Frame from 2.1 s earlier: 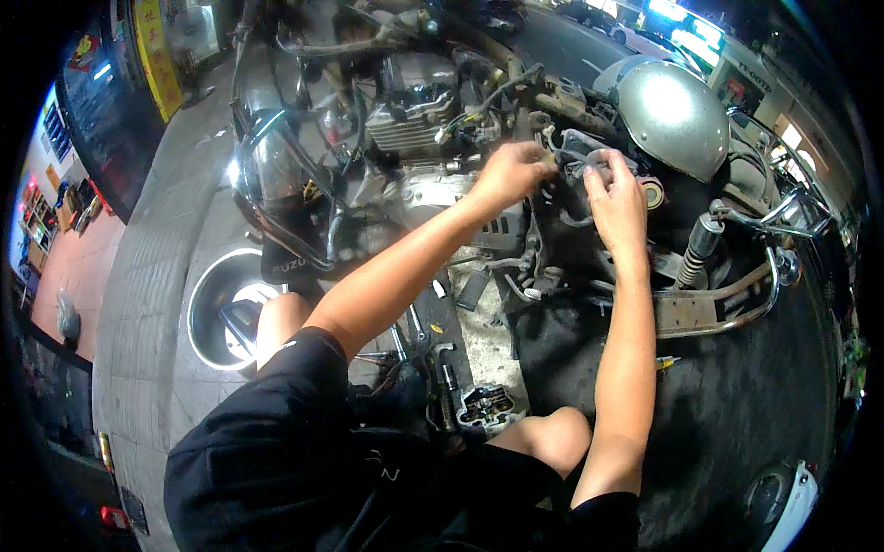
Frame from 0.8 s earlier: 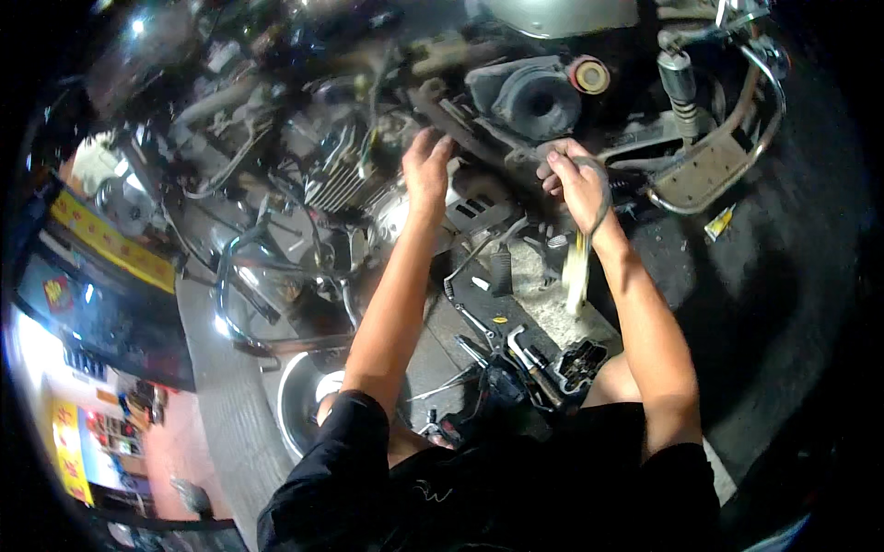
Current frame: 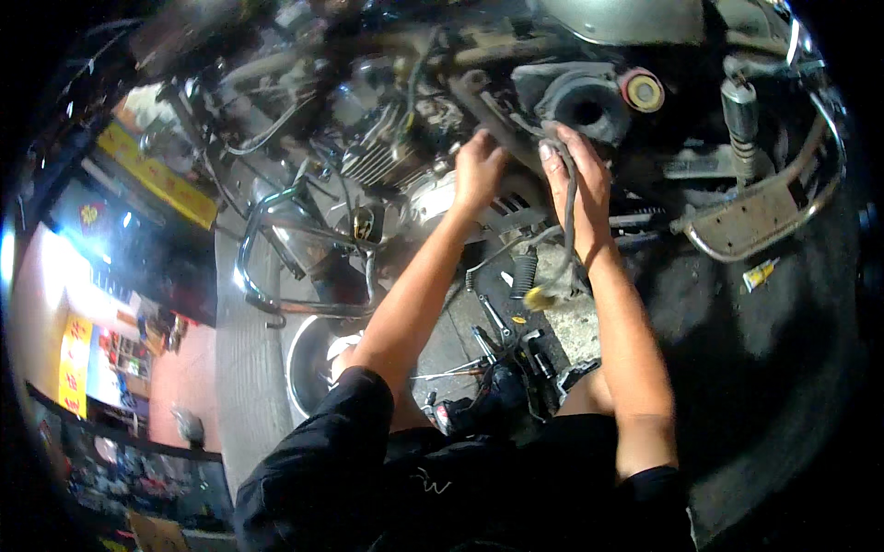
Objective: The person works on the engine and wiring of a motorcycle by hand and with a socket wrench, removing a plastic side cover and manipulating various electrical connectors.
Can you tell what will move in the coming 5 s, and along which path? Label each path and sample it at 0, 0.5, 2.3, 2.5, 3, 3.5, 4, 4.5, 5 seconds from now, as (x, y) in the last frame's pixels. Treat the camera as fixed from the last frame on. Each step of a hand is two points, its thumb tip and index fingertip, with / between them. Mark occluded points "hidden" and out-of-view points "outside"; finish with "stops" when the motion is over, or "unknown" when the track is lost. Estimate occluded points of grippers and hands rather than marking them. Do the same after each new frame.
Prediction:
grey sleeved wiring cable with white connector: (569, 221) (554, 193) (568, 184) (558, 176) (563, 149) (544, 161) (547, 151) (539, 139) (537, 105)
left hand: (504, 149)/(503, 137) (517, 143)/(519, 138) (472, 198)/(473, 192) (452, 181)/(453, 167) (457, 141)/(463, 152) (466, 112)/(469, 104) (456, 132)/(458, 124) (471, 131)/(469, 115) (489, 111)/(478, 99)
right hand: (548, 145)/(554, 126) (544, 115)/(544, 105) (544, 155)/(550, 155) (530, 153)/(534, 152) (550, 165)/(558, 140) (546, 171)/(550, 150) (540, 159)/(551, 139) (527, 141)/(533, 125) (515, 107)/(525, 96)

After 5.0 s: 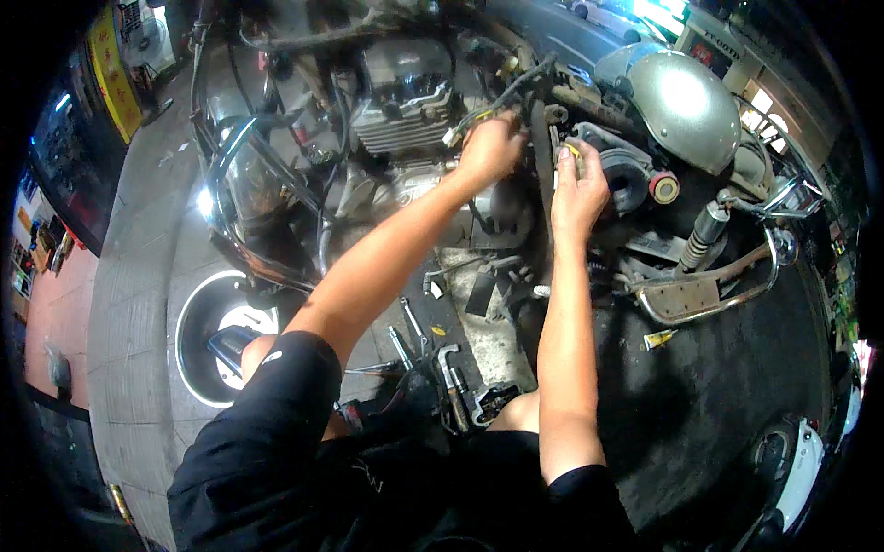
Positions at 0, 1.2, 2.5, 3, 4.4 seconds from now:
grey sleeved wiring cable with white connector: (573, 155) (572, 148) (576, 141) (580, 138) (581, 146)
left hand: (524, 137)/(513, 121) (524, 156)/(517, 140) (536, 145)/(543, 127) (537, 148)/(551, 131) (544, 145)/(558, 134)
right hand: (565, 150)/(572, 144) (577, 157)/(581, 140) (578, 146)/(585, 126) (568, 134)/(588, 138) (571, 153)/(589, 149)

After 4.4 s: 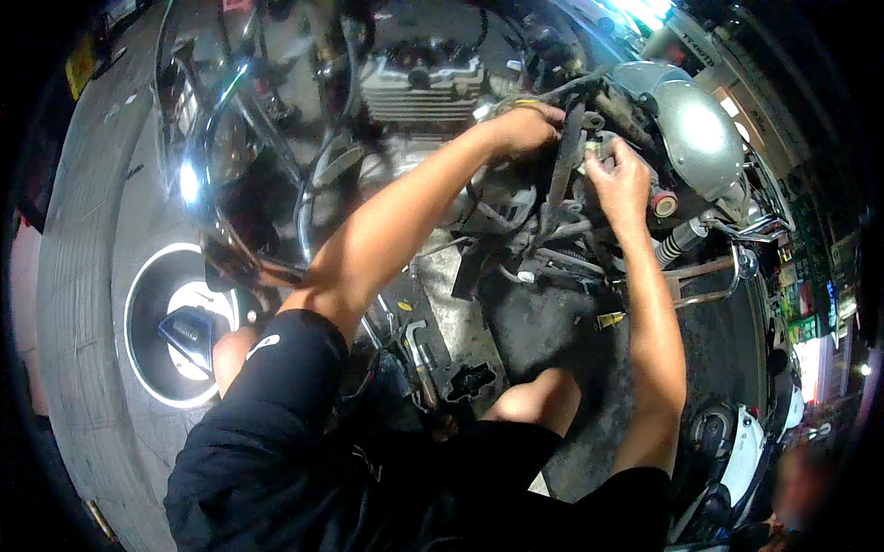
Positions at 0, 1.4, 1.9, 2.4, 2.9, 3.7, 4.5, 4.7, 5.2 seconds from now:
grey sleeved wiring cable with white connector: (594, 149) (571, 155) (567, 151) (511, 124) hidden hidden hidden hidden hidden
thin black rubber hose: hidden hidden hidden hidden (491, 269) (494, 233) (490, 229) (489, 232) (488, 240)
left hand: (556, 139)/(569, 129) (537, 148)/(543, 130) (533, 136)/(535, 121) (494, 122)/(489, 102) (487, 431)/(543, 384) (564, 138)/(564, 132) (558, 131)/(547, 115) (553, 131)/(544, 116) (561, 123)/(557, 121)
right hand: (587, 156)/(604, 155) (579, 160)/(595, 153) (579, 154)/(588, 149) (574, 159)/(584, 151) (573, 191)/(576, 188) (570, 153)/(580, 151) (575, 155)/(588, 162) (576, 164)/(586, 171) (573, 171)/(578, 173)

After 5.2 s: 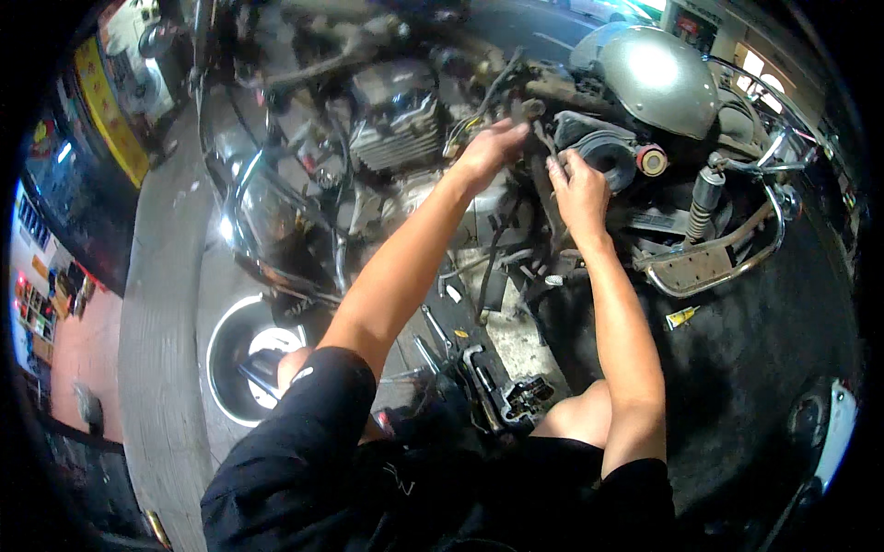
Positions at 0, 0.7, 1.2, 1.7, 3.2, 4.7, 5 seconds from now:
thin black rubber hose: (495, 248) (518, 248) (507, 231) (520, 228) (501, 224) stops
left hand: (524, 123)/(530, 123) (526, 245)/(528, 234) (500, 237)/(510, 230) (513, 251)/(519, 243) (523, 124)/(522, 109) (511, 101)/(517, 106) (510, 99)/(518, 105)
right hand: (551, 162)/(560, 163) (564, 164)/(573, 160) (552, 123)/(563, 114) (537, 77)/(529, 50) (554, 56)/(556, 50) (519, 61)/(525, 58) (515, 70)/(527, 62)

